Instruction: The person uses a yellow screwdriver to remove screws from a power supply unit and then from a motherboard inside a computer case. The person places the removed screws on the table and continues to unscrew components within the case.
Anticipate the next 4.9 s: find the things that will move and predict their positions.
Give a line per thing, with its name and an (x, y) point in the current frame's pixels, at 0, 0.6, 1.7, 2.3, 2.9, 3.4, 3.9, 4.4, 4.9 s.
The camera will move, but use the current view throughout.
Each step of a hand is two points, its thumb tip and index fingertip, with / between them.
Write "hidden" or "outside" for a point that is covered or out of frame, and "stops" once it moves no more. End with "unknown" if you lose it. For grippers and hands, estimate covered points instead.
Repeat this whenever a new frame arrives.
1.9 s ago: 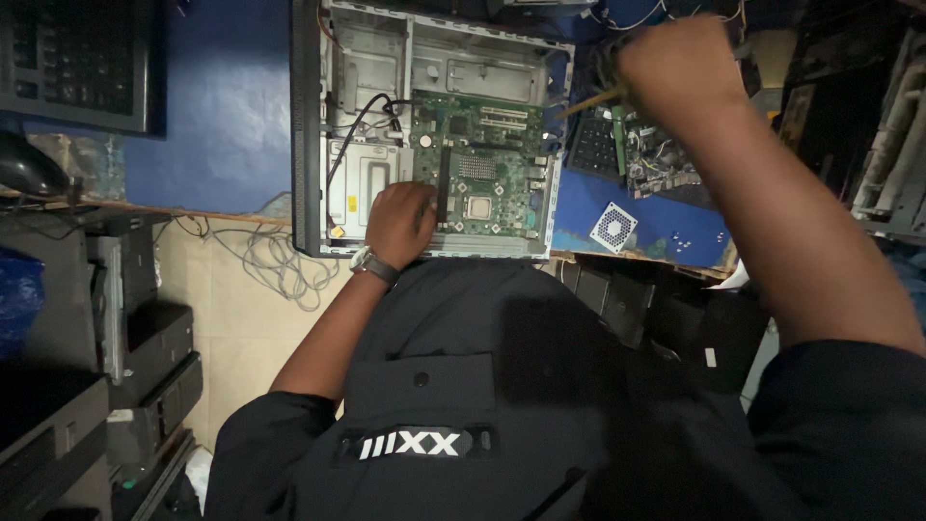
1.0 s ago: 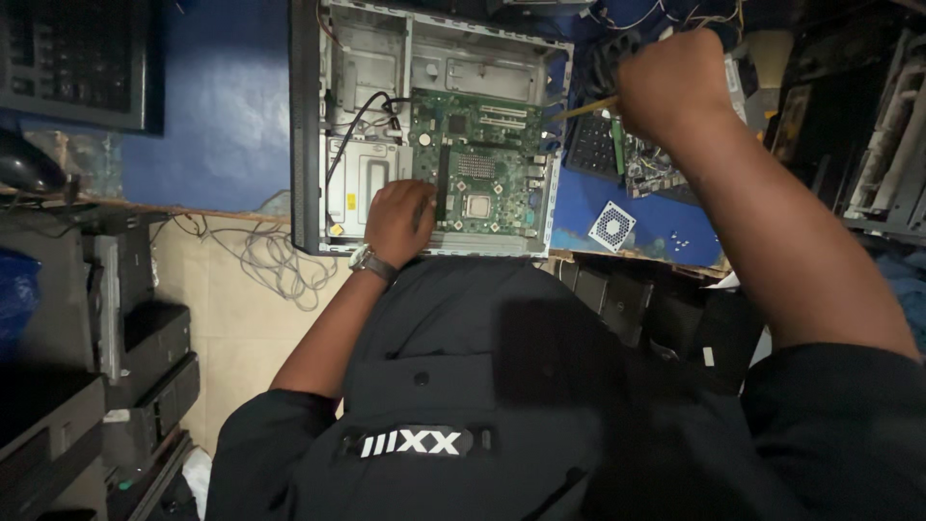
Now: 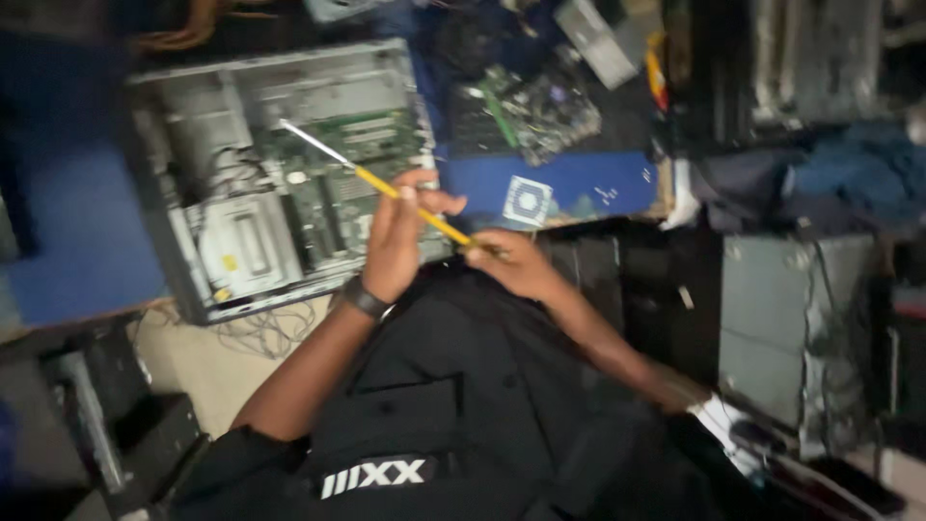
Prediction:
yellow screwdriver: (409, 204) (402, 234) (447, 251) (427, 252) (383, 249) (349, 243) (346, 240) (346, 241) (329, 212)
small silver screw: hidden (596, 204) (520, 219) (505, 212) (460, 208) (437, 193) (435, 192) (432, 188) (328, 182)
left hand: (405, 194)/(428, 178) (423, 241)/(422, 232) (457, 255)/(453, 239) (438, 258)/(432, 242) (394, 254)/(389, 238) (364, 246)/(359, 231) (361, 245)/(356, 228) (363, 243)/(357, 227) (338, 219)/(355, 213)
right hand: (467, 259)/(464, 249) (599, 205)/(605, 202) (533, 210)/(526, 212) (514, 209)/(509, 209) (464, 199)/(459, 196) (454, 179)/(450, 177) (443, 187)/(436, 187) (442, 185)/(435, 180) (403, 224)/(395, 195)

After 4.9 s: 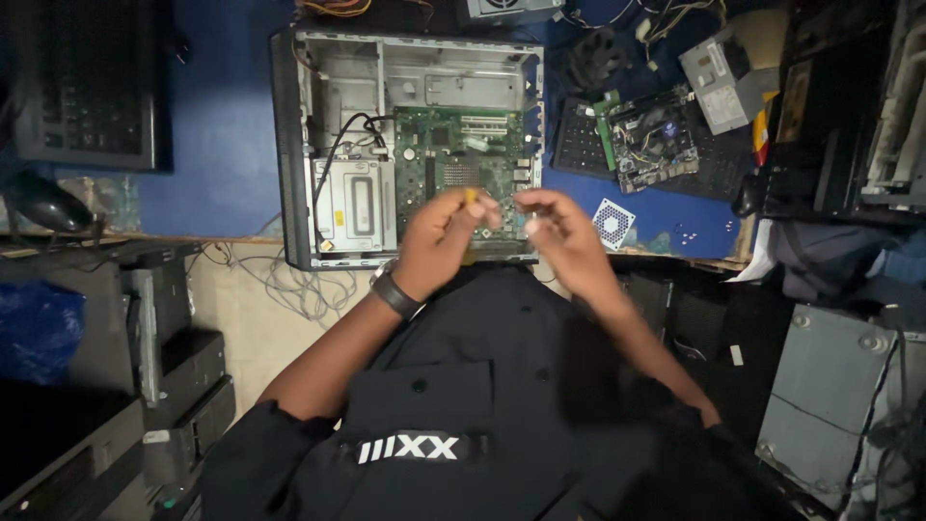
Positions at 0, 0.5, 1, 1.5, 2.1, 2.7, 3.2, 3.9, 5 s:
yellow screwdriver: (472, 198) (489, 206) (545, 199) (494, 162) (486, 158) (481, 157) (451, 148) (420, 132) (426, 136)
small silver screw: (466, 170) (374, 141) hidden hidden hidden hidden hidden hidden hidden
left hand: (479, 207)/(493, 206) (449, 180)/(474, 179) (471, 202)/(479, 206) (391, 212)/(391, 204) stops
right hand: (528, 226)/(525, 197) (556, 259)/(555, 239) (600, 235)/(602, 219) (524, 181)/(527, 169) (517, 175)/(518, 163) (515, 175)/(517, 161) (492, 159)/(468, 150) (448, 109)/(445, 103) (454, 114)/(462, 110)

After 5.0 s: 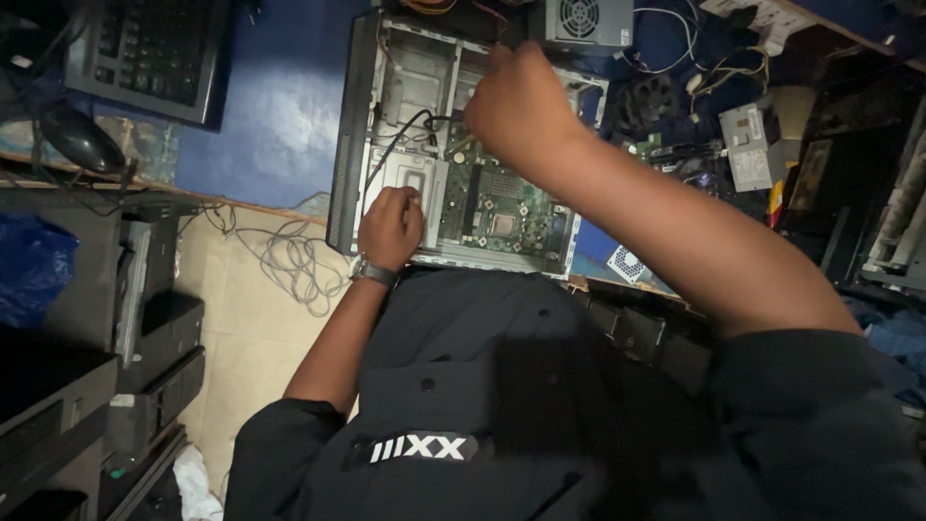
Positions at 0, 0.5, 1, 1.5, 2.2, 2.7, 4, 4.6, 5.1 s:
yellow screwdriver: (469, 139) (468, 142) (469, 143) (471, 144) (460, 120) (443, 122) (454, 123) (458, 123) (549, 145)
left hand: (414, 203)/(416, 195) (414, 204)/(417, 196) (414, 203)/(416, 196) (414, 203)/(415, 197) (413, 203)/(414, 197) (415, 204)/(416, 199) (414, 207)/(416, 202) (417, 206)/(419, 201) (432, 199)/(434, 189)
right hand: (501, 124)/(508, 123) (502, 130)/(505, 128) (502, 131)/(506, 124) (501, 128)/(505, 121) (502, 120)/(504, 118) (484, 132)/(481, 132) (489, 143)/(488, 140) (493, 141)/(496, 139) (575, 167)/(607, 168)

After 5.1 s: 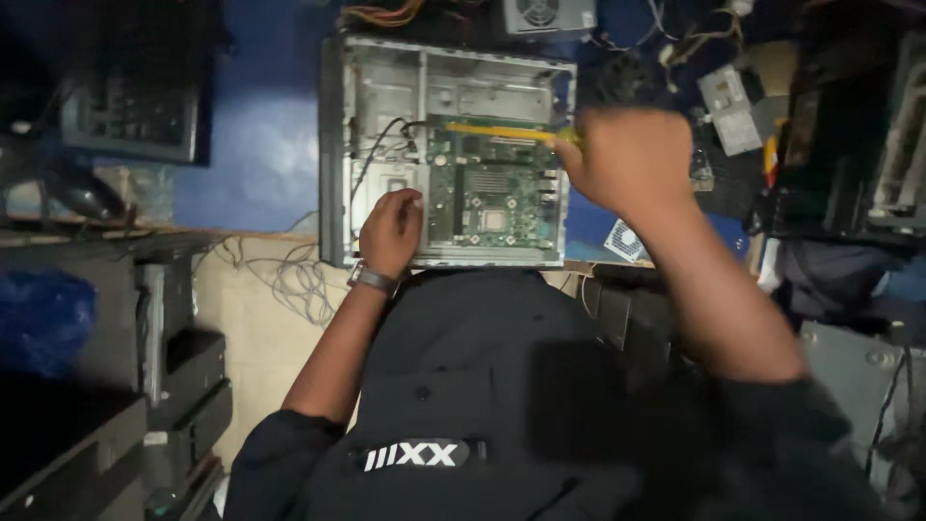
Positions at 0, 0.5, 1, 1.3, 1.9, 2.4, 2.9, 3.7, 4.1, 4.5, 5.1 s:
yellow screwdriver: (521, 133) (512, 227) (498, 238) (511, 271) (542, 267) (537, 266) (527, 263) (509, 209) (545, 219) (635, 273) (608, 267)
small silver screw: hidden hidden (671, 271) (668, 264) (594, 248) (602, 246) (591, 246) (448, 124) (432, 135) hidden hidden
left hand: (417, 205)/(418, 194) (520, 193)/(525, 192) (516, 241)/(516, 231) (514, 251)/(520, 252) (555, 269)/(556, 257) (550, 269)/(552, 257) (539, 268)/(546, 249) (510, 195)/(516, 192) (495, 186)/(508, 183) (537, 259)/(536, 236) (569, 268)/(581, 262)
right hand: (550, 151)/(583, 146) (546, 270)/(540, 261) (669, 270)/(678, 266) (668, 264)/(674, 263) (618, 247)/(612, 241) (610, 247)/(604, 240) (599, 245)/(594, 239) (564, 263)/(566, 231) (615, 286)/(622, 265) (653, 307)/(669, 278) (620, 281)/(636, 258)

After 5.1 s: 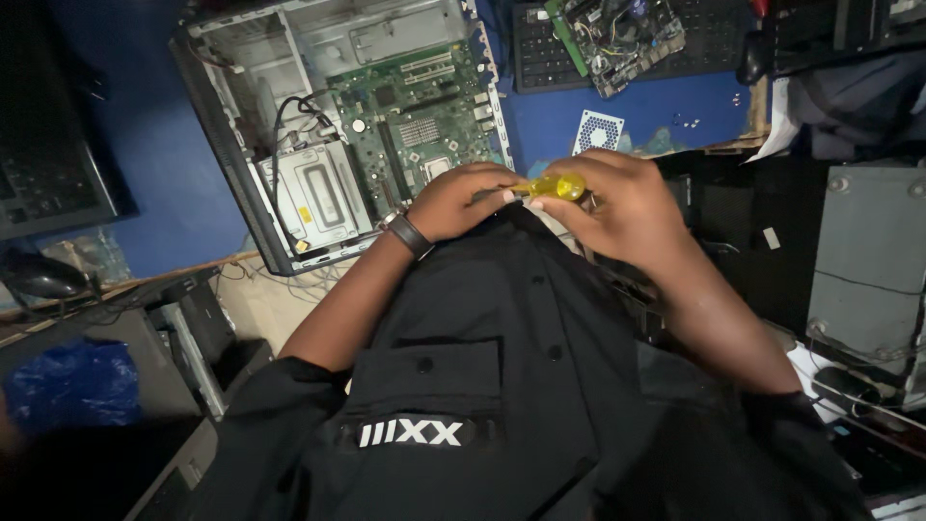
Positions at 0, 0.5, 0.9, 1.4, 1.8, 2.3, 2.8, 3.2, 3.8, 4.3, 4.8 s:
yellow screwdriver: (540, 188) (532, 183) (531, 184) (533, 184) (526, 193) (546, 196) (537, 191) (535, 180) (532, 179) (517, 186) (533, 190)
left hand: (509, 198)/(524, 185) (506, 191)/(521, 182) (507, 191)/(523, 181) (505, 191)/(522, 181) (511, 202)/(519, 183) (522, 213)/(523, 193) (518, 204)/(525, 190) (522, 201)/(526, 176) (519, 189)/(536, 158) (516, 194)/(525, 170) (519, 196)/(523, 179)
right hand: (539, 208)/(551, 175) (529, 204)/(539, 174) (530, 204)/(539, 172) (529, 204)/(538, 174) (515, 208)/(534, 172) (526, 196)/(578, 197) (518, 201)/(556, 188) (515, 184)/(553, 176) (507, 179)/(545, 170) (490, 197)/(527, 178) (511, 173)/(544, 181)

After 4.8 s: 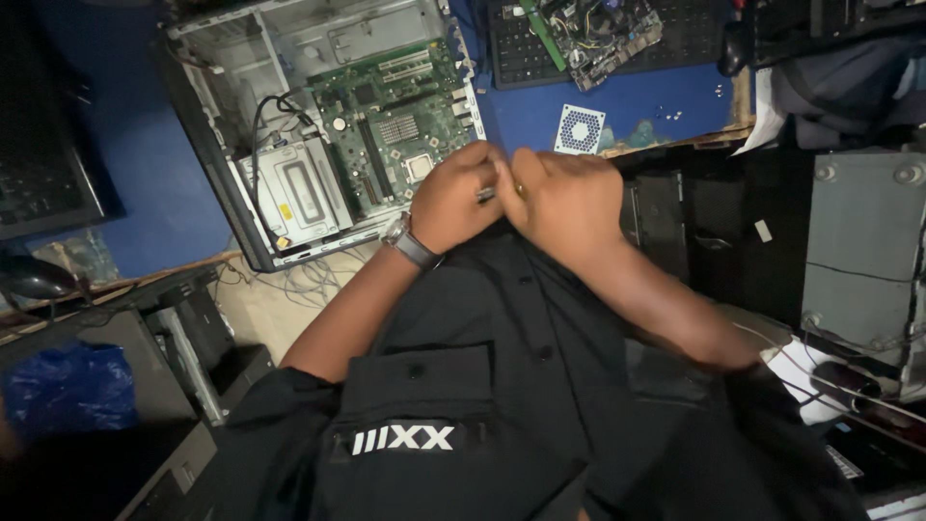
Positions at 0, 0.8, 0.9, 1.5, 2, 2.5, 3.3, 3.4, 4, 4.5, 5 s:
yellow screwdriver: (517, 188) (505, 184) (505, 186) (507, 166) (390, 172) (453, 199) (470, 203) (469, 203) (467, 210) (471, 218) (460, 230)
small silver screw: hidden hidden hidden hidden hidden (660, 122) (564, 154) (557, 157) (555, 166) (550, 178) (535, 185)
left hand: (504, 195)/(508, 178) (489, 193)/(506, 172) (487, 193)/(506, 173) (439, 165)/(456, 178) (376, 146)/(397, 138) (463, 202)/(459, 187) (486, 203)/(483, 187) (484, 205)/(482, 188) (481, 213)/(479, 195) (482, 222)/(481, 206) (470, 235)/(467, 224)
right hand: (493, 172)/(526, 179) (481, 203)/(505, 167) (489, 208)/(503, 169) (545, 192)/(554, 166) (570, 188)/(569, 175) (660, 127)/(667, 116) (588, 138)/(585, 136) (574, 147)/(571, 146) (561, 167)/(558, 162) (561, 180)/(553, 173) (539, 189)/(531, 184)

